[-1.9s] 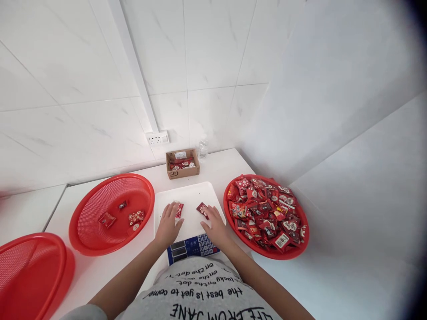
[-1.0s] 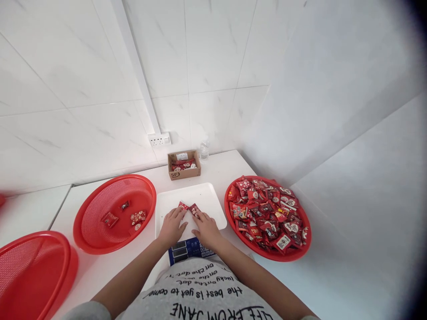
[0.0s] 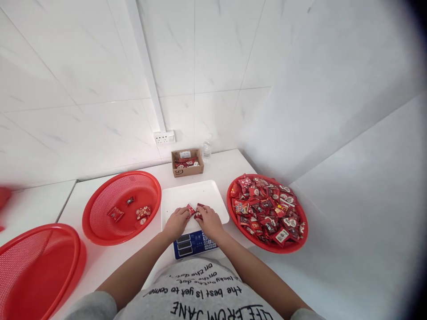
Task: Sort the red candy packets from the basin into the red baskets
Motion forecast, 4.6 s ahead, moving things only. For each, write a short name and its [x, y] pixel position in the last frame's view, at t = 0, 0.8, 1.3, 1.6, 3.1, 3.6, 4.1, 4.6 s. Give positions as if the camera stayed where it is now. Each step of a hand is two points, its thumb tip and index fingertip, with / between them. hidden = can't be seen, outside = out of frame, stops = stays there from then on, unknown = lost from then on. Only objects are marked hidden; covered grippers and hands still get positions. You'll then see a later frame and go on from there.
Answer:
red and white candy packet: [190, 210] [188, 212] [190, 212] [190, 212] [188, 222] [184, 224] [193, 204] [193, 204]
dark red candy packet: [199, 212] [193, 217] [193, 216] [193, 217] [194, 223] [189, 226] [205, 213] [205, 213]
smaller red plastic basket: [122, 207] [122, 207] [122, 207] [122, 207] [122, 207] [122, 207] [119, 215] hidden
left hand: [188, 218]/[192, 218] [185, 216]/[188, 208] [188, 215]/[190, 208] [188, 216]/[191, 209] [192, 214]/[192, 219] [179, 217]/[181, 221] [89, 228]/[79, 224] unknown
right hand: [198, 219]/[197, 209] [198, 226]/[192, 217] [197, 224]/[192, 218] [197, 222]/[193, 218] [192, 211]/[192, 216] [184, 216]/[185, 220] [205, 210]/[206, 203] [203, 216]/[201, 208]

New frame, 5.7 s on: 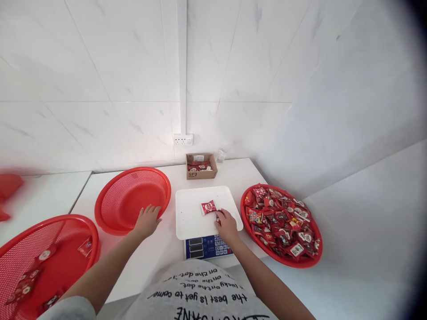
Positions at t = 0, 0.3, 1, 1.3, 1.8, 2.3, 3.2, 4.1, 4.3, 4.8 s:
red and white candy packet: [208, 207] [209, 207] [201, 216] [199, 219] [202, 226] [168, 203] [148, 207] stops
dark red candy packet: [218, 218] [218, 219] [210, 212] [207, 218] [210, 225] [165, 211] [140, 198] stops
left hand: [160, 216]/[162, 208] [204, 211]/[208, 205] [211, 224]/[209, 218] [207, 221]/[204, 223] [207, 217]/[206, 225] [164, 197]/[168, 200] [173, 209]/[171, 206] [187, 220]/[184, 214] [188, 222]/[186, 216] [204, 219]/[206, 218]
right hand: [218, 222]/[215, 213] [219, 224]/[213, 215] [207, 221]/[207, 204] [203, 224]/[200, 213] [207, 217]/[208, 224] [216, 225]/[212, 222] [257, 227]/[254, 221] [254, 220]/[255, 205] [257, 219]/[253, 209] [249, 210]/[247, 206]

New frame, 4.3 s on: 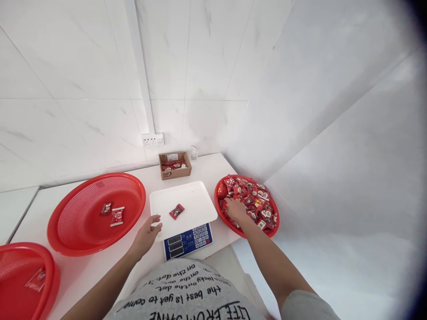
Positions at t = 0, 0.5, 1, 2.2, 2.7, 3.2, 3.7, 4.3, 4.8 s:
small dark red candy packet: [177, 211] [177, 211] [177, 211] [177, 211] [177, 211] [177, 211] [178, 210] [172, 208] [169, 206]
red and gold snack packet: hidden [208, 200] [185, 218] [185, 229] [186, 222] [185, 221] [196, 209] [184, 210] [186, 210]
left hand: [163, 223]/[161, 218] [178, 217]/[181, 216] [185, 222]/[182, 214] [186, 226]/[191, 227] [190, 224]/[190, 235] [189, 223]/[189, 229] [179, 230]/[183, 216] [177, 224]/[178, 214] [170, 220]/[172, 215]
right hand: [229, 207]/[225, 199] [218, 200]/[217, 197] [192, 219]/[187, 216] [185, 228]/[181, 228] [187, 220]/[184, 227] [188, 218]/[186, 225] [200, 214]/[199, 201] [188, 217]/[186, 205] [217, 194]/[219, 190]

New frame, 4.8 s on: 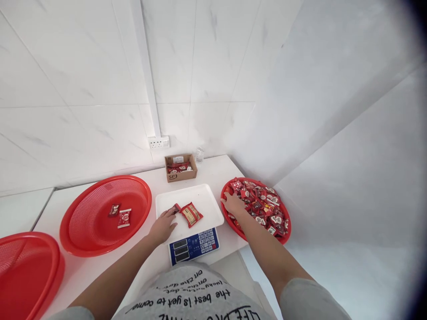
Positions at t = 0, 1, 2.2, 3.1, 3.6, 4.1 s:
red packet with yellow spot: hidden [188, 229] [182, 214] [178, 222] [173, 227] [176, 228]
bright red candy packet: hidden hidden hidden hidden [265, 203] [218, 202]
left hand: [175, 223]/[178, 218] [188, 225]/[187, 229] [188, 226]/[189, 210] [179, 231]/[184, 220] [177, 231]/[178, 221] [180, 233]/[181, 223]
right hand: [223, 197]/[225, 193] [191, 230]/[193, 222] [203, 218]/[200, 208] [263, 211]/[265, 202] [259, 204]/[260, 198] [214, 204]/[213, 195]

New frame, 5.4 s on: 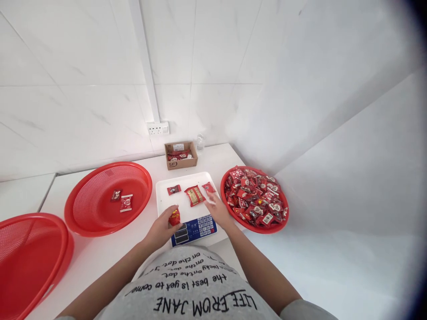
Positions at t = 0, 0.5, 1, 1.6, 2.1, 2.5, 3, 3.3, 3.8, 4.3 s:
smaller red plastic basket: [109, 198] [109, 198] [109, 198] [109, 198] [109, 198] [109, 198] [109, 198] [109, 198] [109, 206] [12, 222]
small dark red candy packet: [174, 189] [174, 189] [177, 187] [189, 184] [188, 186] [183, 189] [187, 191] stops
red and gold snack packet: [194, 196] [194, 196] [194, 196] [199, 190] [196, 192] [184, 200] [185, 202] [184, 202] stops
red packet with yellow spot: [175, 217] [225, 215] [234, 216] [237, 218] stops
bright red candy packet: [209, 188] [209, 188] [209, 188] [208, 190] [206, 191] [193, 205] stops
left hand: [182, 222]/[180, 206] [184, 220]/[181, 203] [190, 192]/[182, 181] [208, 200]/[208, 189] [210, 196]/[207, 185] [193, 211]/[196, 199] [197, 204]/[192, 191] [188, 202]/[188, 189] [85, 228]/[56, 227] [58, 241]/[58, 229]
right hand: [204, 201]/[205, 193] [222, 207]/[221, 201] [233, 208]/[231, 202] [236, 210]/[232, 203] [235, 211]/[233, 203] [235, 211]/[232, 203] [234, 212]/[231, 204] stops

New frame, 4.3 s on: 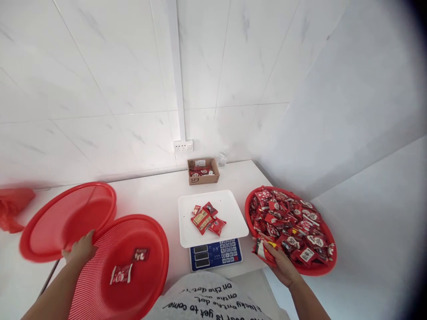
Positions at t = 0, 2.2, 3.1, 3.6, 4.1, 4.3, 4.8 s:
smaller red plastic basket: [68, 221] [141, 200] stops
red packet with yellow spot: [266, 252] [267, 250] [266, 250] [266, 251] [266, 249] [265, 249] [252, 242]
left hand: [95, 243]/[96, 231] [195, 208]/[200, 205] [204, 219]/[203, 210] [205, 221]/[205, 210] [191, 208]/[193, 207] [191, 203]/[193, 206] [201, 215]/[201, 208]
right hand: [263, 241]/[259, 233] [264, 239]/[259, 233] [263, 240]/[259, 232] [263, 240]/[259, 232] [263, 239]/[258, 231] [263, 239]/[259, 231] [251, 232]/[246, 226]

